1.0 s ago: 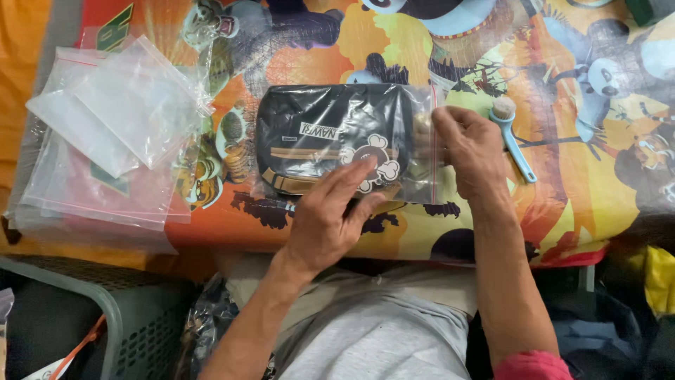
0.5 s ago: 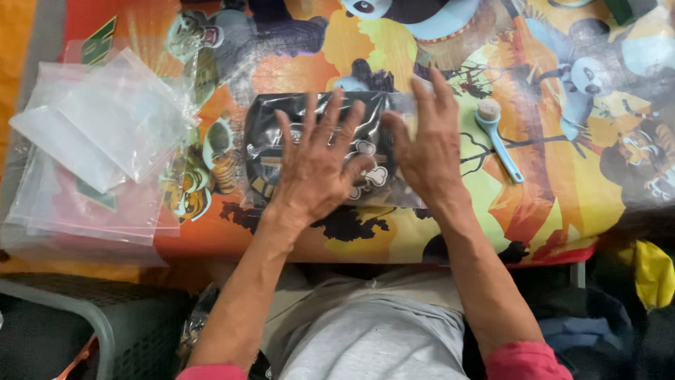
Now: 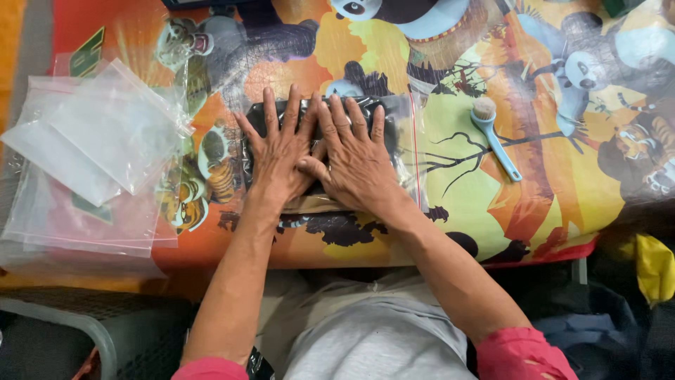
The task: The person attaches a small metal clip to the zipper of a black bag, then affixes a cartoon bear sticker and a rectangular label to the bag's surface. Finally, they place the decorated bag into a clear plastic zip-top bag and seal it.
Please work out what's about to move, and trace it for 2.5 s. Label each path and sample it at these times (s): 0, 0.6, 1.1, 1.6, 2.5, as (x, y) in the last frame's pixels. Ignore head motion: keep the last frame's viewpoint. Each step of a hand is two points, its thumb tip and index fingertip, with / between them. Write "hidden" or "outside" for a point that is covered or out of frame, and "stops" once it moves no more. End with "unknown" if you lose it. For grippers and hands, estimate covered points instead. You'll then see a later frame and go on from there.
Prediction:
left hand: (328, 143)/(317, 94) (351, 125)/(321, 96) (402, 101)/(399, 109) (398, 100)/(404, 96) (410, 90)/(406, 91)
right hand: (296, 163)/(320, 104) (342, 156)/(360, 111) (423, 91)/(418, 98) (409, 90)/(406, 102) (404, 94)/(405, 107)

